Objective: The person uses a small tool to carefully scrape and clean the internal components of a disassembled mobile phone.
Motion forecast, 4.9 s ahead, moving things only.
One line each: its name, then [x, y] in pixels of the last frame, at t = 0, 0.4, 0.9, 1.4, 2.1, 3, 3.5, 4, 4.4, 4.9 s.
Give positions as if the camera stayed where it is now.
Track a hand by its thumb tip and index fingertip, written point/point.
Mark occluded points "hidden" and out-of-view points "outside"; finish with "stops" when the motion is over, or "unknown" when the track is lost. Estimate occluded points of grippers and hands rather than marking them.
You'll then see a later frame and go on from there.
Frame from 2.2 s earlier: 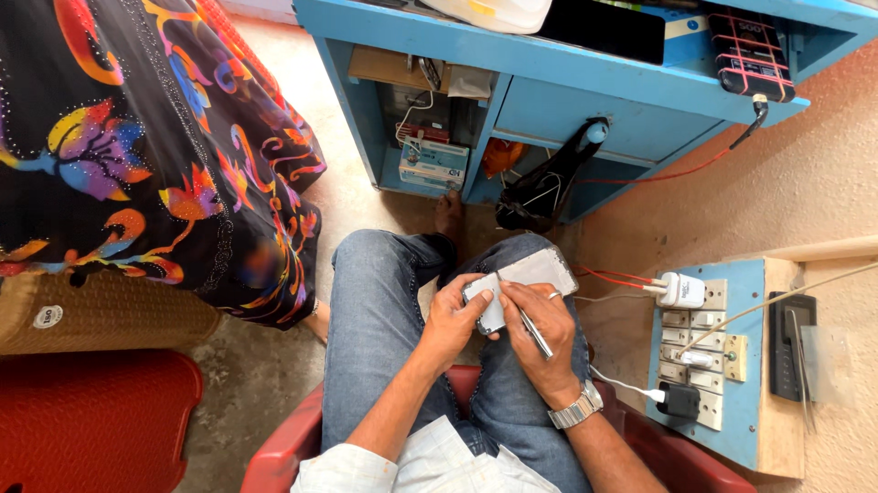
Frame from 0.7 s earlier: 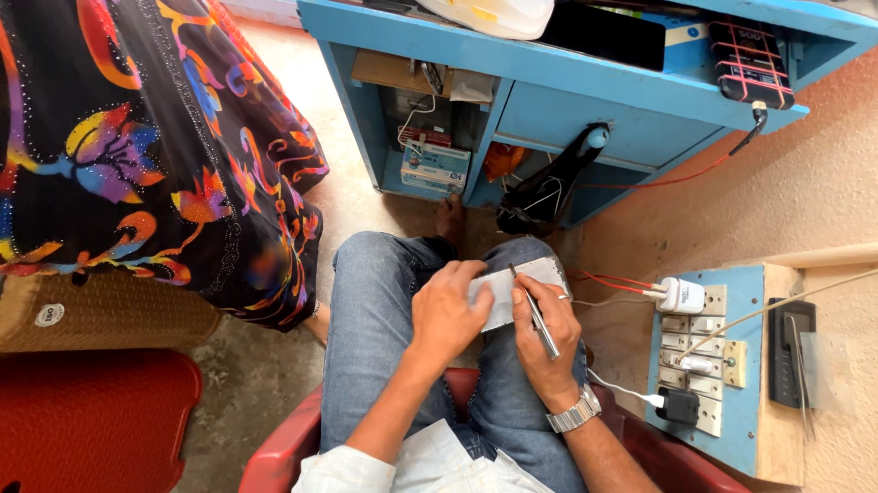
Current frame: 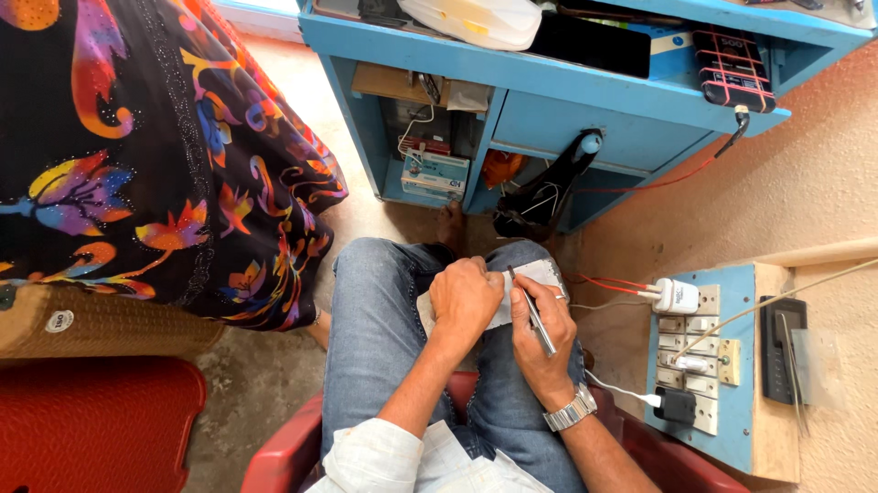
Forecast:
silver phone display panel: [514, 292] [515, 291] [513, 303] [556, 349] [551, 303] [572, 301] [551, 282] [550, 282] [550, 281] [538, 282]
slim metal scraping knife: [534, 316] [533, 315] [533, 334] [542, 338] [539, 304] [525, 294] [545, 289] [547, 293] [540, 288] [551, 296]
left hand: [490, 274]/[482, 277] [476, 278]/[478, 272] [491, 279]/[481, 285] outside unknown
right hand: [514, 291]/[519, 278] [515, 291]/[520, 278] [515, 304]/[518, 290] [533, 319]/[539, 309] [526, 285]/[533, 275] [514, 268]/[519, 256] [535, 272]/[540, 262] [534, 275]/[540, 265] [533, 276]/[538, 266] [540, 278]/[544, 270]

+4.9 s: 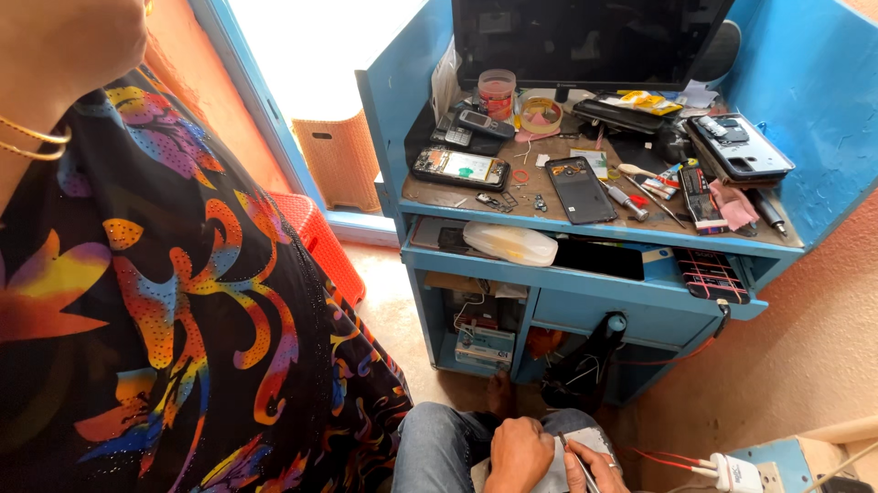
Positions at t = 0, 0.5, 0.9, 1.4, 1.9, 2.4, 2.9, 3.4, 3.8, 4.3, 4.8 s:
silver phone display panel: [567, 456] [568, 457] [567, 457] [561, 457] [564, 452] [555, 415] [560, 445] [557, 468] [557, 476] [556, 473] [553, 469]
slim metal scraping knife: [583, 471] [584, 469] [583, 469] [588, 471] [594, 472] [568, 455] [565, 488] outside stops
left hand: [541, 434]/[539, 437] [544, 439]/[540, 439] [538, 436]/[541, 437] [528, 453]/[521, 450] [524, 425]/[520, 420] [518, 424]/[527, 417] [521, 450]/[530, 444] [520, 472]/[528, 466] stops
right hand: [571, 452]/[574, 443] [571, 452]/[575, 444] [571, 451]/[575, 442] [568, 438]/[571, 429] [574, 442]/[576, 432] [543, 429]/[544, 418] [536, 459]/[537, 446] [534, 478]/[533, 463] stops

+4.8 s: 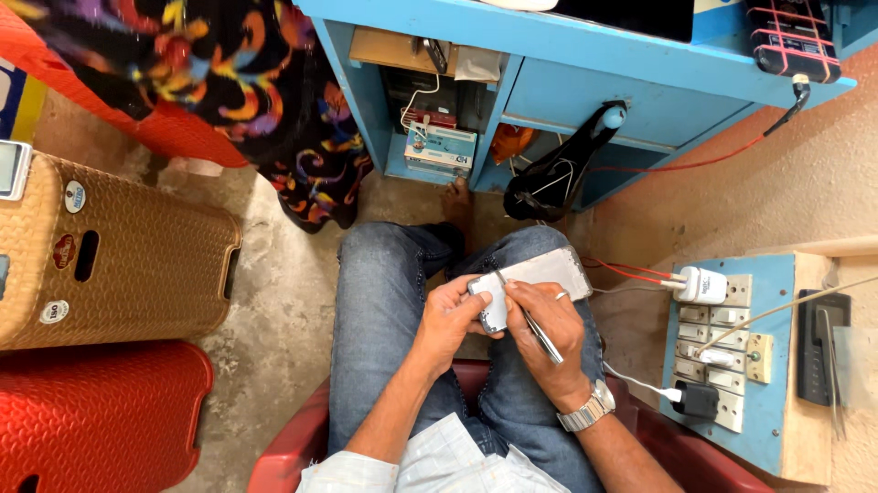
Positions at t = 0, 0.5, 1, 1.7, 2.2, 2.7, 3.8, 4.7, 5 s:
silver phone display panel: [528, 285] [528, 285] [528, 287] [527, 286] [529, 287] [530, 287] [534, 280] [531, 330] [530, 319]
slim metal scraping knife: [536, 329] [537, 329] [536, 329] [538, 325] [540, 325] [534, 327] [541, 326] [534, 326] [563, 324]
left hand: [487, 295]/[498, 286] [487, 294]/[498, 285] [486, 293]/[498, 285] [487, 295]/[499, 285] [489, 294]/[500, 284] [488, 294]/[500, 286] [489, 294]/[500, 283] [506, 324]/[493, 321] [493, 286]/[478, 291]
right hand: [509, 301]/[510, 286] [507, 300]/[509, 286] [509, 300]/[511, 285] [514, 298]/[516, 284] [516, 298]/[518, 284] [508, 301]/[510, 287] [515, 299]/[515, 285] [529, 304]/[527, 297] [544, 295]/[541, 287]

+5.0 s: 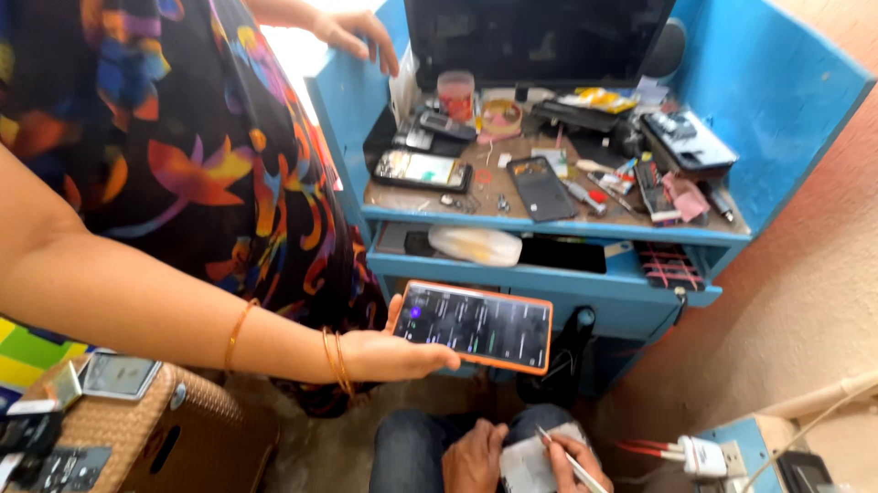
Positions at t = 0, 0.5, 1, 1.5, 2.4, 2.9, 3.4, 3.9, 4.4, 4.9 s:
silver phone display panel: [543, 461] [552, 448] outside [579, 492] outside stops
slim metal scraping knife: [576, 468] [613, 381] [606, 367] [717, 411] [686, 390] [618, 392] [568, 447] [571, 430] [557, 434] [579, 425]
smartphone in orange case: [472, 327] [472, 327] [494, 320] [608, 373] [590, 396] [531, 400] [505, 389] [511, 397] [508, 391] [505, 393]
left hand: [509, 432]/[497, 437] [516, 429]/[516, 432] [538, 470]/[539, 471] [536, 466]/[529, 451] [475, 386]/[520, 394] [480, 371]/[552, 371] [456, 370]/[526, 351] [460, 380]/[536, 364] [460, 377]/[532, 359] [462, 373]/[529, 365]
right hand: [555, 439]/[551, 433] [613, 350]/[566, 347] [580, 329]/[554, 338] [701, 369]/[683, 377] [659, 365]/[638, 377] [598, 367]/[573, 367] [532, 448]/[534, 414] [539, 437]/[541, 402] [517, 452]/[540, 390] [549, 424]/[546, 391]

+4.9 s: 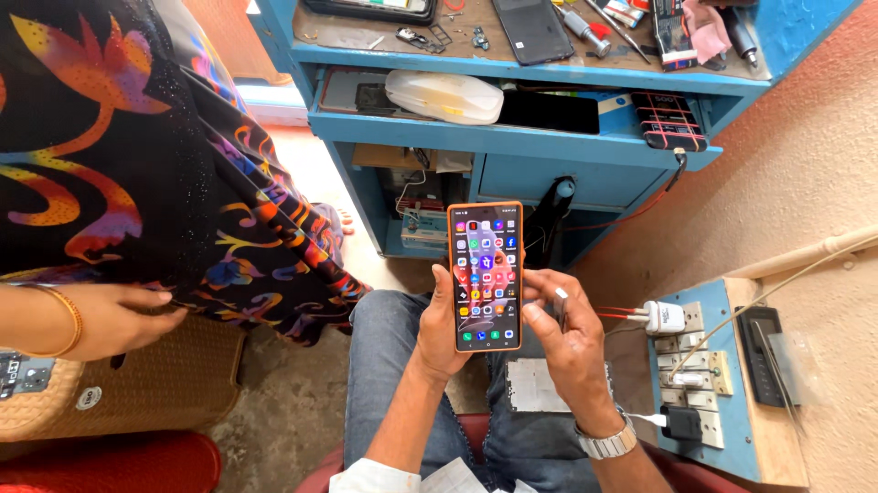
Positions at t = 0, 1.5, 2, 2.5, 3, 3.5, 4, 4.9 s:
silver phone display panel: [557, 385] [557, 385] [546, 376] [530, 356] [532, 357] [532, 354] [535, 344] [535, 346]
slim metal scraping knife: [561, 310] [627, 197] [606, 186] [571, 355] [555, 360] [553, 361] [530, 376] [527, 378]
smartphone in orange case: [486, 277] [581, 128] [558, 135] stops
left hand: [433, 265]/[508, 252] [503, 354]/[499, 336] [511, 369]/[506, 353] [498, 349]/[491, 340] [495, 347]/[495, 342] [480, 337]/[484, 336] [494, 349]/[502, 349] [492, 353]/[502, 342]
right hand: [530, 311]/[526, 279] [610, 163]/[601, 178] [601, 140]/[579, 164] [584, 329]/[536, 336] [556, 343]/[527, 335] [529, 348]/[524, 333] [502, 356]/[503, 344] [500, 359]/[501, 345]

